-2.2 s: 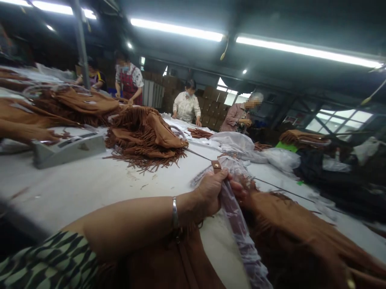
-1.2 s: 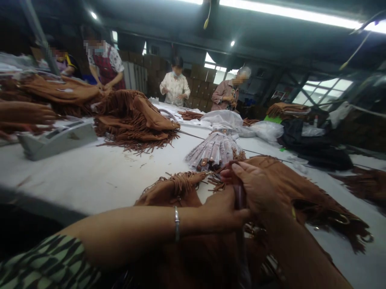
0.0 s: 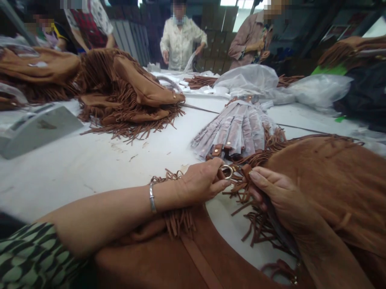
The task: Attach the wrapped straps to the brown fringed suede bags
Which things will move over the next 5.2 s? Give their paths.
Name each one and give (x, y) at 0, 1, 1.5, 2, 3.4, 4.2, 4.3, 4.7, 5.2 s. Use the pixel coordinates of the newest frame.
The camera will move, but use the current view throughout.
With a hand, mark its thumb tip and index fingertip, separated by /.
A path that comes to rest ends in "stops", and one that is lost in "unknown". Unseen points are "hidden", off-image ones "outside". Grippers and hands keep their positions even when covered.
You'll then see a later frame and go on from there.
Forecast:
brown fringed suede bag: (181, 257) (181, 265) (179, 266) (179, 270) (181, 269) (183, 276) (182, 277) (184, 270) (185, 287)
plastic-wrapped brown strap: (282, 229) (243, 202) (240, 202) hidden (234, 194) (236, 198) (236, 198) (236, 190) (237, 213)
left hand: (229, 182)/(225, 174) (227, 193)/(228, 187) (223, 196)/(227, 193) (229, 196)/(226, 189) (221, 195)/(223, 190) (226, 204)/(219, 194) (226, 203)/(220, 193) (230, 192)/(220, 186) (226, 219)/(223, 212)
right hand: (248, 171)/(247, 185) (238, 201)/(232, 204) (237, 201)/(233, 207) unknown

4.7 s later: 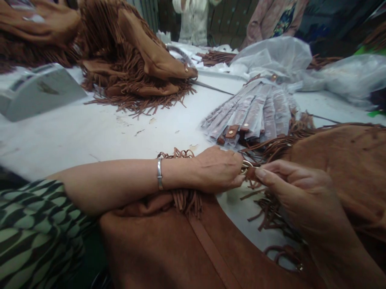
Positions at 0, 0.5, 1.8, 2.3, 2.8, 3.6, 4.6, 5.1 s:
brown fringed suede bag: (190, 245) (193, 259) (184, 236) (194, 195) (203, 224) stops
plastic-wrapped brown strap: (255, 174) (255, 197) (357, 263) outside (296, 217) (306, 185) (297, 178) (347, 181)
left hand: (246, 176)/(233, 170) (238, 203)/(235, 195) (224, 157)/(223, 153) (283, 142)/(268, 129) (285, 276)/outside (295, 220)/(296, 240) (272, 207)/(271, 220) (253, 192)/(262, 201)
right hand: (253, 169)/(254, 177) (253, 187)/(257, 194) outside outside (304, 193)/(311, 206) (294, 174)/(299, 198) (285, 190)/(288, 210) (232, 246)/(214, 231)

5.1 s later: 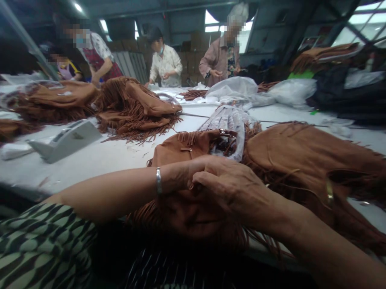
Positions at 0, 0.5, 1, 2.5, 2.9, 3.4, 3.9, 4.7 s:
brown fringed suede bag: (190, 197) (190, 197) (200, 197) (184, 189) (182, 192) (179, 195) (179, 197) (180, 203)
plastic-wrapped brown strap: (239, 146) (257, 135) (263, 145) (237, 138) (230, 149) (232, 158) (233, 160) (237, 164)
left hand: (216, 166)/(219, 167) (253, 146)/(256, 157) (269, 203)/(263, 194) (239, 177)/(244, 173) (236, 181)/(244, 174) (239, 190)/(247, 182) (243, 192)/(233, 178) (239, 206)/(238, 191)
right hand: (203, 183)/(197, 184) (251, 160)/(251, 158) (275, 157)/(277, 159) (241, 169)/(249, 171) (228, 164)/(238, 166) (241, 165)/(257, 173) (245, 175)/(251, 184) (241, 185)/(246, 193)

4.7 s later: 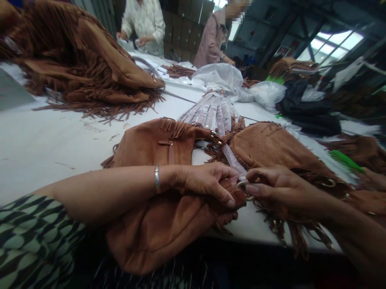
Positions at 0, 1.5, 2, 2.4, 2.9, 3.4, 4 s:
brown fringed suede bag: (166, 205) (161, 204) (141, 207) (108, 184) (131, 167) (134, 160) (135, 160)
plastic-wrapped brown strap: (234, 161) (234, 161) (235, 187) (220, 186) (227, 179) (226, 170) (228, 180)
left hand: (237, 209)/(232, 190) (234, 200)/(244, 186) (209, 229)/(219, 214) (206, 223)/(192, 193) (216, 199)/(206, 180) (214, 200)/(208, 178) (210, 190)/(202, 182)
right hand: (238, 185)/(239, 191) (253, 183)/(253, 187) (233, 203)/(234, 198) (198, 201)/(212, 193) (214, 176)/(217, 187) (220, 182)/(221, 189) (221, 209)/(225, 218)

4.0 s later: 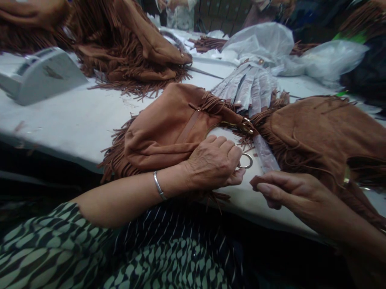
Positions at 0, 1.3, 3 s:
left hand: (242, 166)/(232, 158) (241, 165)/(232, 161) (250, 188)/(234, 170)
right hand: (255, 184)/(256, 196) (245, 180)/(255, 190) unknown

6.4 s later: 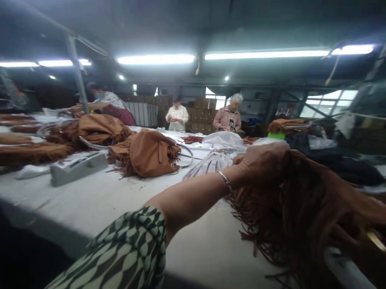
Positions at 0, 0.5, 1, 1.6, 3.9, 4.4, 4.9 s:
brown fringed suede bag: (314, 209) (230, 211) (182, 227) (183, 239) (168, 228) stops
plastic-wrapped brown strap: hidden hidden hidden hidden (219, 213) (213, 206) (211, 204)

